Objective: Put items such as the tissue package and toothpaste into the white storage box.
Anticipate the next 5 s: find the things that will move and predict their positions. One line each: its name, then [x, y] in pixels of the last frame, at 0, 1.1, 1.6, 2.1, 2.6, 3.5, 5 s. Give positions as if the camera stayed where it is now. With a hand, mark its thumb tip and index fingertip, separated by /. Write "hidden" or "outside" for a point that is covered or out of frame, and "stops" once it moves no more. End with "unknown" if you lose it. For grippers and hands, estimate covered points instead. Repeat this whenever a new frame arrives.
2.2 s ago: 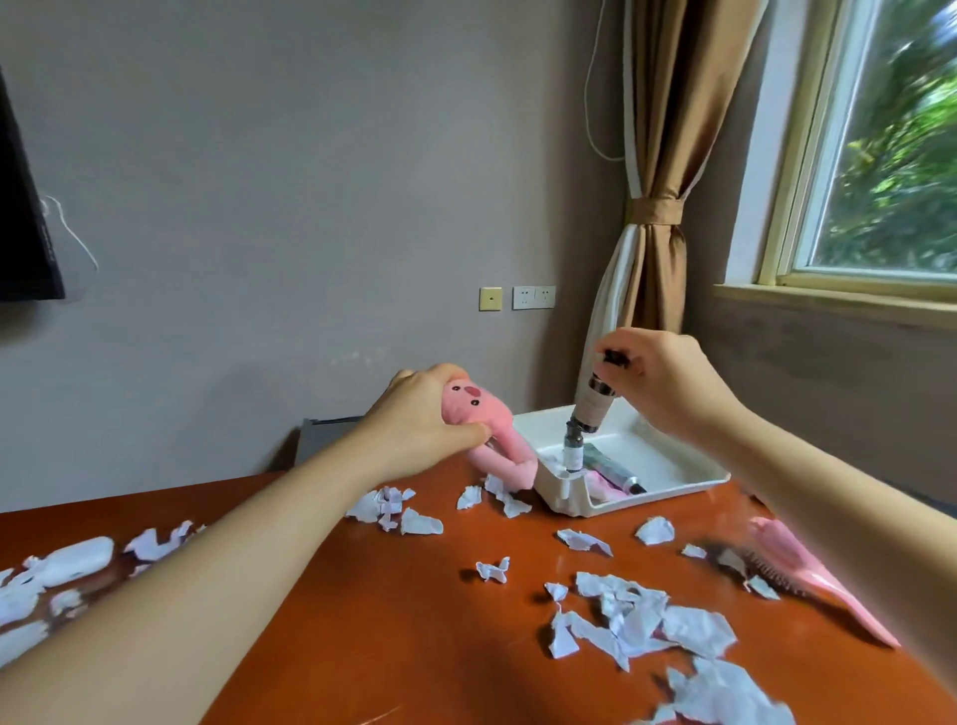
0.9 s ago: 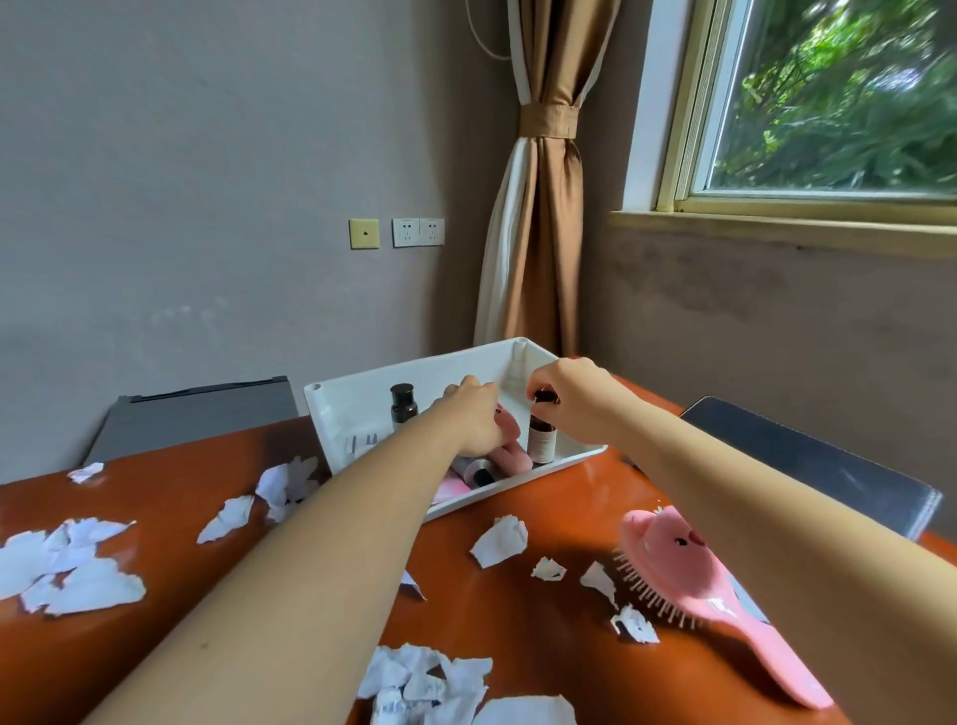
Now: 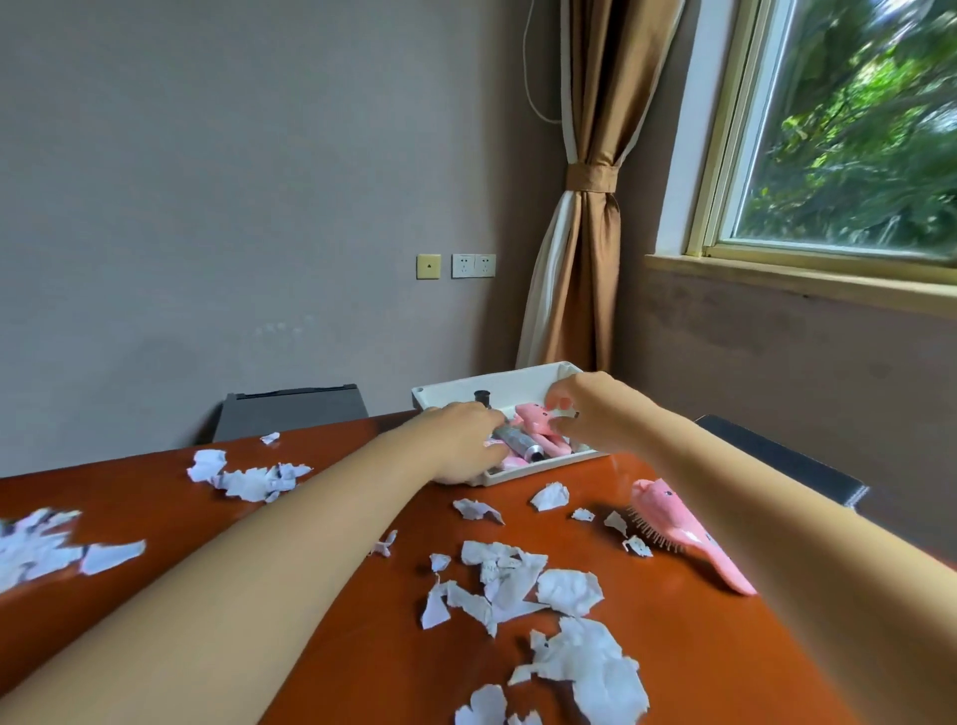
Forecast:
pink hairbrush: [680, 528] [649, 503] [614, 503] [405, 499] [151, 558] [119, 494] [560, 327]
small white case: outside outside outside outside outside outside [457, 376]
left hand: [508, 440]/[508, 415] [549, 600]/[535, 539] [535, 601]/[527, 537] [326, 624]/[331, 541] outside outside [463, 371]/[458, 357]
right hand: [545, 414]/[539, 397] [628, 501]/[645, 470] [597, 519]/[606, 453] [371, 522]/[401, 466] [92, 548]/[159, 508] [78, 486]/[117, 460] [526, 309]/[551, 292]

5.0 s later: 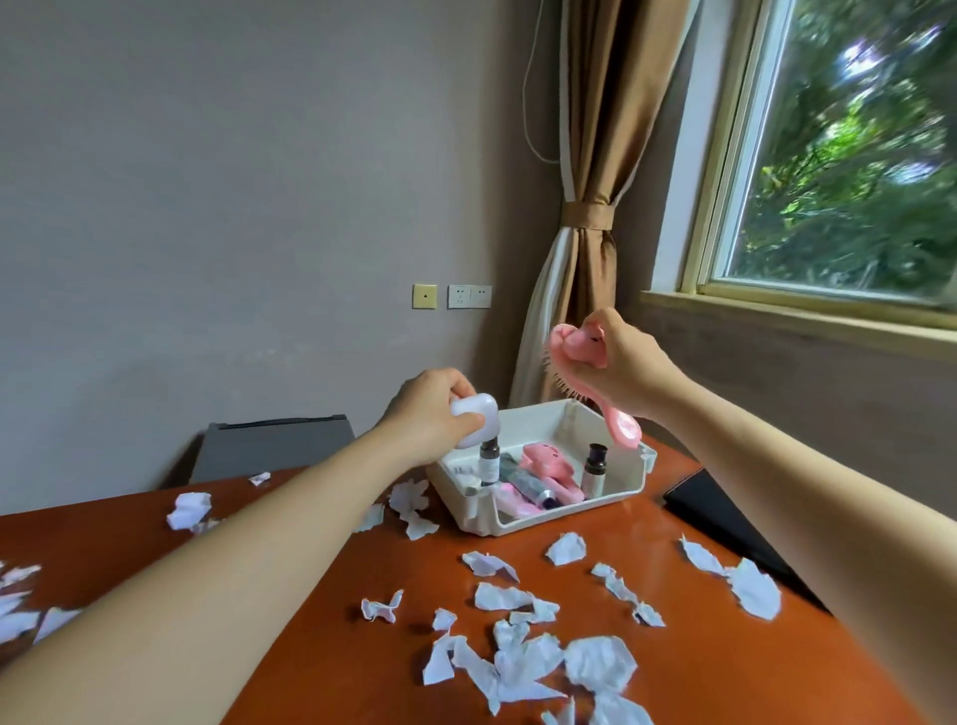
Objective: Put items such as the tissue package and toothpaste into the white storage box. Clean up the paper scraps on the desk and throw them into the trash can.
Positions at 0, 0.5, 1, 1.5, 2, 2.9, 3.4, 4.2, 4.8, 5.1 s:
pink hairbrush: [589, 371] [590, 390] [575, 432] [570, 439] stops
small white case: [474, 419] [544, 402] [526, 434] hidden hidden hidden hidden hidden hidden hidden
left hand: [481, 413]/[475, 398] [542, 398]/[539, 391] [534, 426]/[524, 415] [527, 432]/[523, 422] [533, 407]/[522, 413] outside/[174, 719] unknown
right hand: [550, 349]/[574, 332] [567, 373]/[586, 370] [561, 413]/[578, 420] [554, 426]/[570, 427] [559, 391]/[562, 386] [274, 680]/[295, 658] outside outside outside outside

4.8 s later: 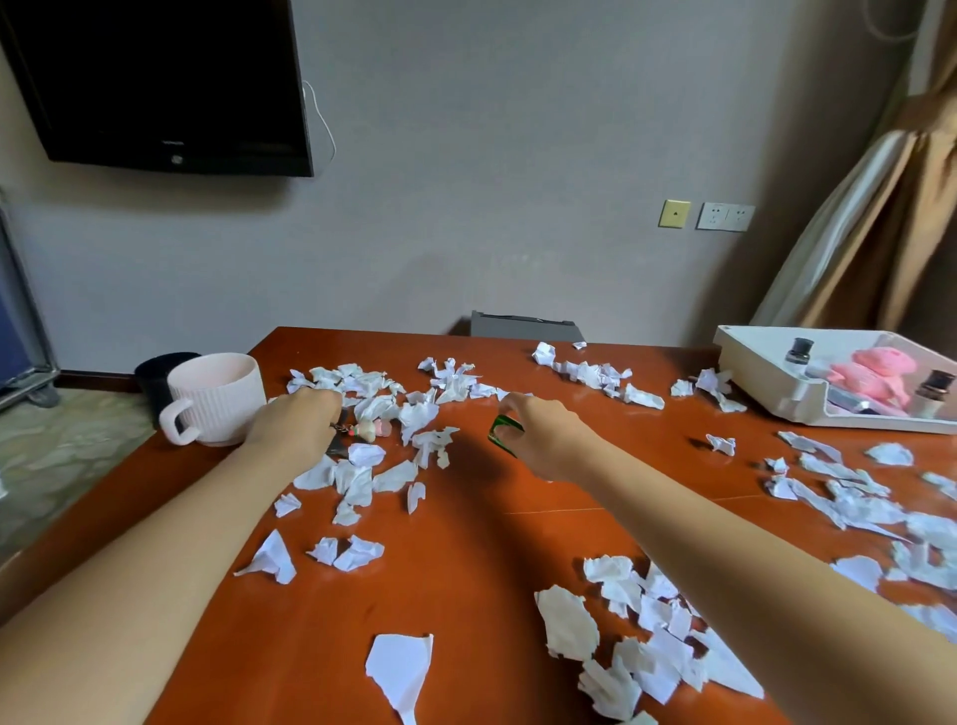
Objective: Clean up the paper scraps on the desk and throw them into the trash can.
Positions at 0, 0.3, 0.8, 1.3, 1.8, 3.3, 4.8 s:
green and blue mint tin: [507, 435] [517, 427] [559, 398] [737, 369] outside outside [954, 412]
keys with gourd charm: [344, 432] [345, 428] [411, 385] [636, 394] [833, 332] hidden hidden
left hand: [317, 425]/[328, 421] [316, 413]/[329, 398] [401, 330]/[399, 339] [631, 335]/[638, 343] [820, 279]/[824, 284] [777, 343]/[788, 333] [923, 349]/[924, 349]
right hand: [495, 421]/[495, 410] [506, 417]/[505, 406] [545, 387]/[542, 380] [720, 368]/[703, 349] [937, 338]/[921, 317] outside outside

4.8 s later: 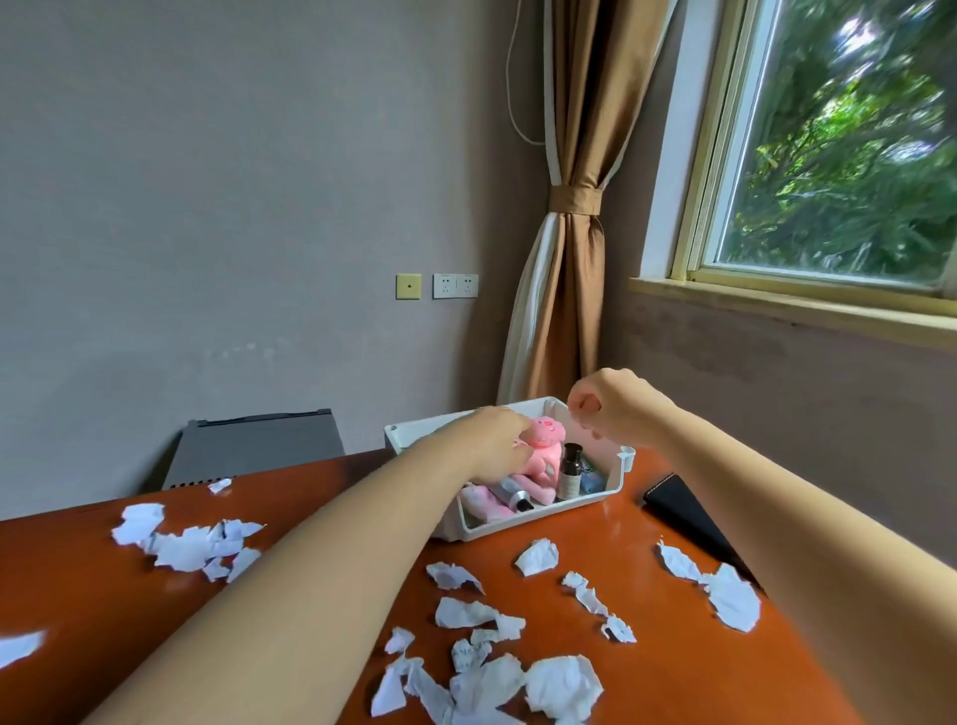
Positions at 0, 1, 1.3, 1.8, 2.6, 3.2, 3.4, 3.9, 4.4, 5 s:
handful of white paper scraps: outside outside outside outside outside outside outside [344, 690] [599, 680] outside
right hand: [579, 405]/[570, 412] outside outside outside outside outside outside [268, 675]/[307, 723] [552, 680]/[548, 702] outside

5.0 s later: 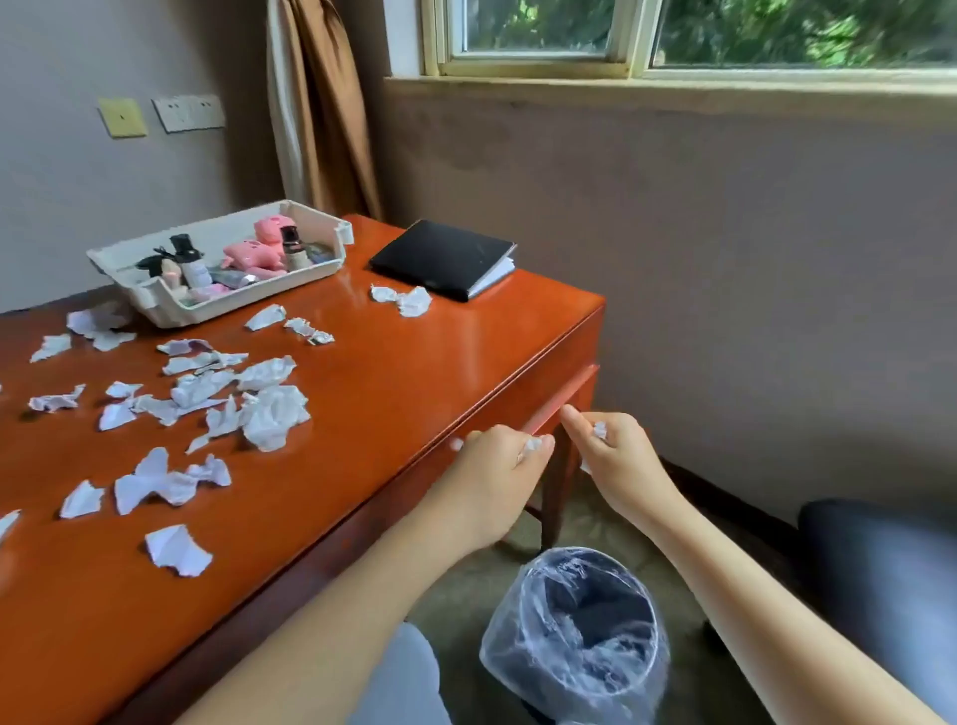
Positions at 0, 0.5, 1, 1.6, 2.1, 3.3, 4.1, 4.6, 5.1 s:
handful of white paper scraps: [531, 445] [572, 533] [580, 601] [564, 618] stops
handful of white paper scraps: [598, 432] [626, 531] [602, 606] [581, 627] stops
handful of white paper scraps: [167, 481] [167, 481] [167, 481] [167, 481] [167, 481] [186, 388] [180, 360] [155, 401] [164, 390]
handful of white paper scraps: [274, 414] [274, 414] [274, 414] [274, 414] [274, 414] [318, 377] [341, 358] [276, 378] [258, 366]
left hand: [553, 424]/[519, 479] [586, 517]/[580, 543] [592, 587]/[576, 576] [586, 524]/[576, 529] [519, 460]/[518, 468] [208, 381]/[165, 350] [191, 370]/[161, 327] [170, 393]/[115, 369] [159, 390]/[163, 360]
right hand: [559, 403]/[590, 456] [606, 512]/[631, 538] [600, 577]/[596, 586] [609, 526]/[601, 536] [540, 406]/[529, 414] [296, 340]/[316, 323] [310, 297]/[328, 324] [235, 377]/[263, 328] [232, 374]/[233, 338]

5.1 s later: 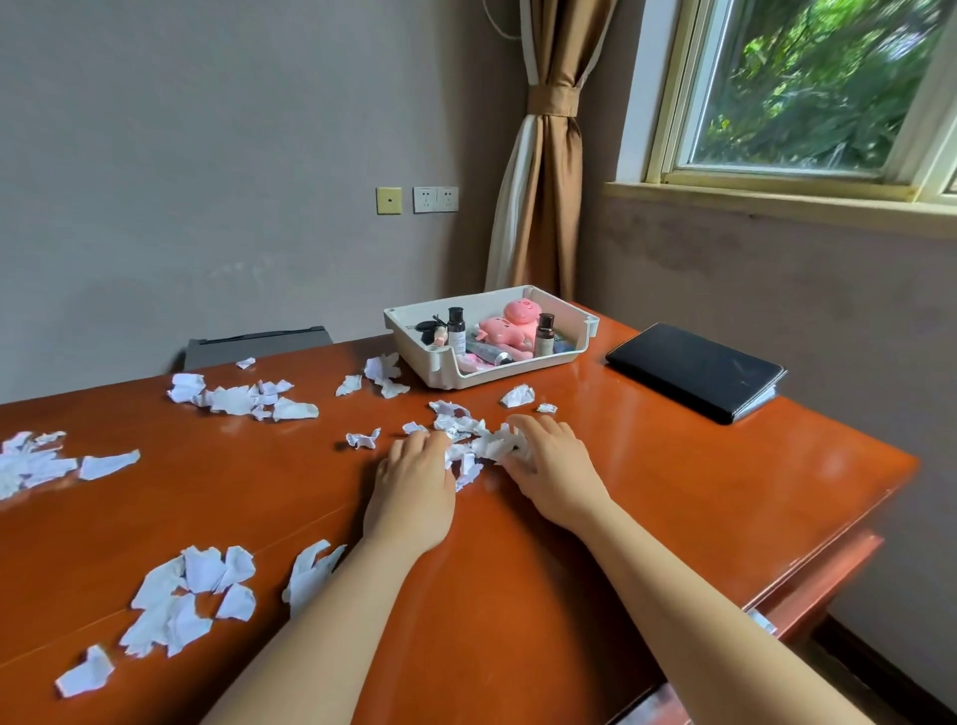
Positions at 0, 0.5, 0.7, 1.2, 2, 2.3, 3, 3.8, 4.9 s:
handful of white paper scraps: [514, 445] [532, 451] [538, 449] [557, 441] hidden hidden hidden hidden hidden
left hand: [447, 454]/[449, 424] [426, 436]/[420, 417] [428, 431]/[425, 433] [438, 440]/[443, 442] [709, 388]/[687, 461] [938, 524]/[918, 605] outside outside [760, 552]/[736, 494]
right hand: [503, 452]/[505, 416] [532, 437]/[526, 407] [531, 436]/[535, 447] [541, 428]/[551, 442] [787, 389]/[848, 456] [950, 514]/outside outside outside [795, 516]/[762, 492]

